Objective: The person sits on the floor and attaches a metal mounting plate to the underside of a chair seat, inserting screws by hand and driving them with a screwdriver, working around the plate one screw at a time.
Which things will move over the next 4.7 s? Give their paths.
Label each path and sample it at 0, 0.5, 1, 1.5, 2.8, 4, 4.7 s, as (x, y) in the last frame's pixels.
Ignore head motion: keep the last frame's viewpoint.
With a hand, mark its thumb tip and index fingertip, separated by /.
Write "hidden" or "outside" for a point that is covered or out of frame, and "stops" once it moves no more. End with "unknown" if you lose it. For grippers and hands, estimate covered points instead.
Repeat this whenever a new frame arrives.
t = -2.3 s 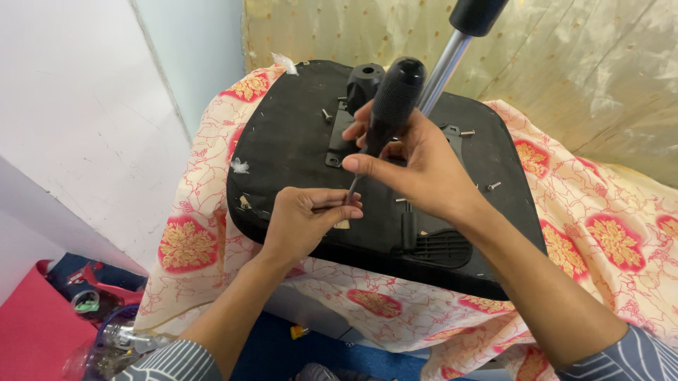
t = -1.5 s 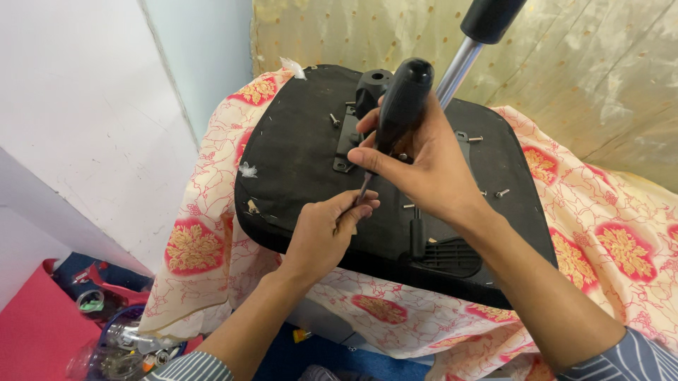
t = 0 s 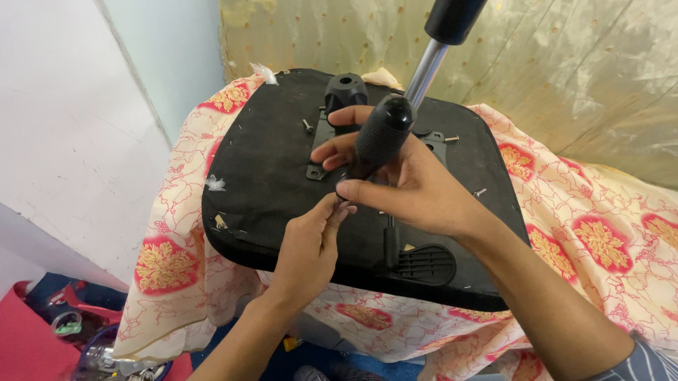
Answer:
black-handled screwdriver: (372, 150) (353, 138) (345, 144) (339, 140) (343, 138) (345, 140) (355, 150)
left hand: (343, 207)/(350, 193) (336, 213)/(342, 199) (334, 213)/(339, 191) (328, 215)/(333, 188) (329, 211)/(336, 194) (333, 215)/(339, 199) (337, 225)/(336, 201)
right hand: (344, 192)/(337, 117) (333, 184)/(337, 128) (333, 184)/(344, 124) (340, 179)/(339, 116) (327, 183)/(332, 124) (321, 187)/(327, 152) (330, 196)/(337, 172)

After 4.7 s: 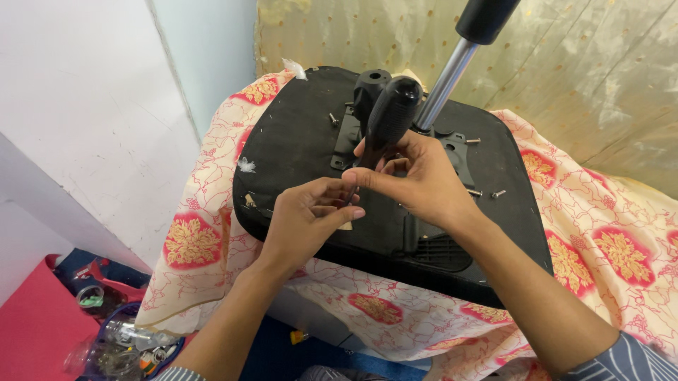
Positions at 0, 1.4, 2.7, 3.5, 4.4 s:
black-handled screwdriver: (379, 138) (373, 128) (380, 130) (395, 131) (377, 132)
right hand: (353, 179)/(360, 158) (363, 167)/(359, 122) (364, 161)/(371, 119) (368, 160)/(375, 125) (379, 160)/(371, 123)

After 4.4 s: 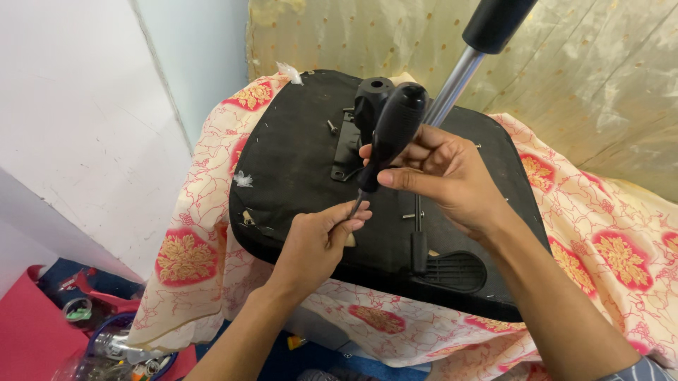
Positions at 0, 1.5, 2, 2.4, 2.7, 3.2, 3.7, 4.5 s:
black-handled screwdriver: (385, 148) (380, 152) (391, 153) (398, 156) (397, 154) (391, 153) (396, 154) (400, 157)
right hand: (387, 179)/(378, 139) (369, 191)/(376, 150) (376, 187)/(386, 130) (369, 189)/(390, 143) (370, 190)/(385, 143) (362, 190)/(381, 138) (364, 190)/(382, 150) (374, 188)/(384, 133)

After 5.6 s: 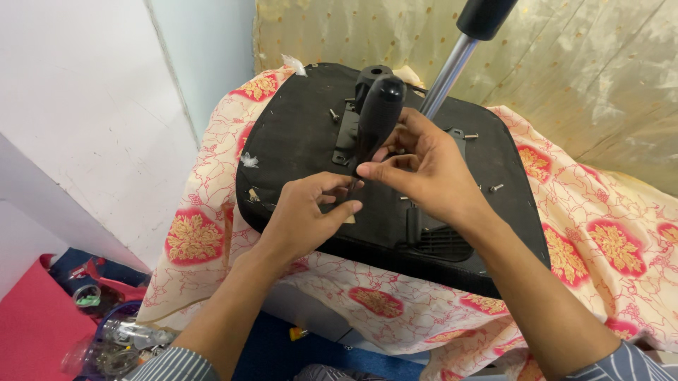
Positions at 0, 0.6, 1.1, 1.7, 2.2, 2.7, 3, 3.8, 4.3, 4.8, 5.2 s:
black-handled screwdriver: (371, 135) (373, 140) (375, 139) (380, 139) (388, 136) (381, 138) (385, 139) (407, 146) (407, 153) (407, 158) (400, 158)
left hand: (357, 201)/(357, 180) (348, 195)/(359, 188) (349, 196)/(358, 188) (360, 194)/(359, 188) (359, 189)/(367, 185) (359, 199)/(356, 190) (360, 199)/(363, 187) (352, 200)/(369, 185) (349, 211)/(368, 193) (349, 211)/(363, 194) (355, 211)/(358, 195)
right hand: (367, 172)/(369, 122) (355, 172)/(356, 147) (353, 174)/(356, 131) (352, 172)/(379, 157) (361, 173)/(369, 144) (371, 178)/(360, 135) (373, 175)/(360, 115) (379, 177)/(401, 134) (379, 179)/(409, 142) (381, 185)/(406, 144) (388, 187)/(388, 150)

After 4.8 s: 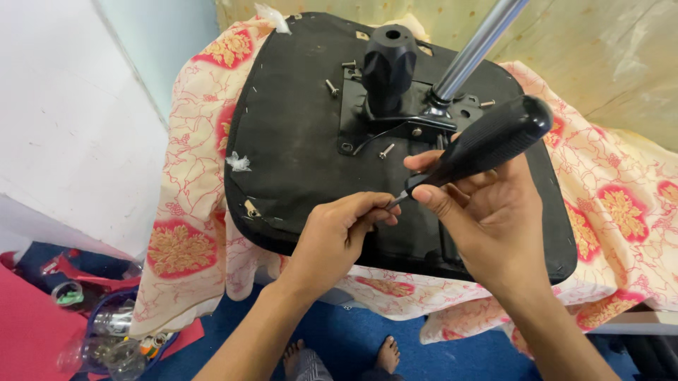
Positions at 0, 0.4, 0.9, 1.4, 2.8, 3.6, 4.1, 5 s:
black-handled screwdriver: (458, 161) (447, 160) (443, 157) (444, 143) (577, 77) (356, 107) (324, 99) (297, 82)
silver screw: (387, 151) (387, 151) (387, 151) hidden (364, 154) (262, 196) (266, 193) (269, 195)
left hand: (373, 217)/(390, 196) (381, 217)/(384, 198) (377, 218)/(382, 201) (378, 215)/(384, 197) (364, 154)/(360, 147) (257, 203)/(266, 185) (260, 203)/(267, 178) (269, 206)/(267, 179)
right hand: (421, 195)/(456, 143) (429, 196)/(432, 151) (407, 199)/(419, 159) (437, 130)/(450, 143) (589, 22)/(614, 25) (350, 57)/(352, 38) (316, 49)/(321, 12) (275, 98)/outside

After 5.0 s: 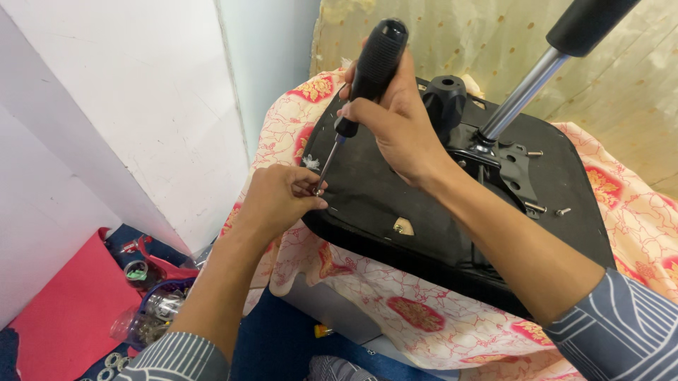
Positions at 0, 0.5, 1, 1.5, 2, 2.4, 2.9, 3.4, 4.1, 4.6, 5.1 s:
black-handled screwdriver: (359, 101) (348, 101) (350, 108) (351, 107) (341, 99) (350, 93) (353, 101) (348, 99) (346, 111) stops
left hand: (317, 203)/(320, 183) (320, 200)/(320, 174) (316, 201)/(319, 183) (323, 186)/(306, 153) (328, 190)/(309, 167) (320, 192)/(314, 167) (328, 192)/(316, 170) (330, 189)/(324, 171) (324, 181)/(326, 167) (326, 178)/(329, 168) (335, 184)/(331, 170)
right hand: (343, 108)/(362, 42) (337, 122)/(350, 64) (324, 135)/(350, 107) (327, 140)/(340, 124) (323, 136)/(348, 124) (337, 116)/(341, 75) (326, 129)/(351, 87) (334, 125)/(345, 94) (322, 136)/(331, 79) (336, 132)/(341, 72) (318, 132)/(341, 113)

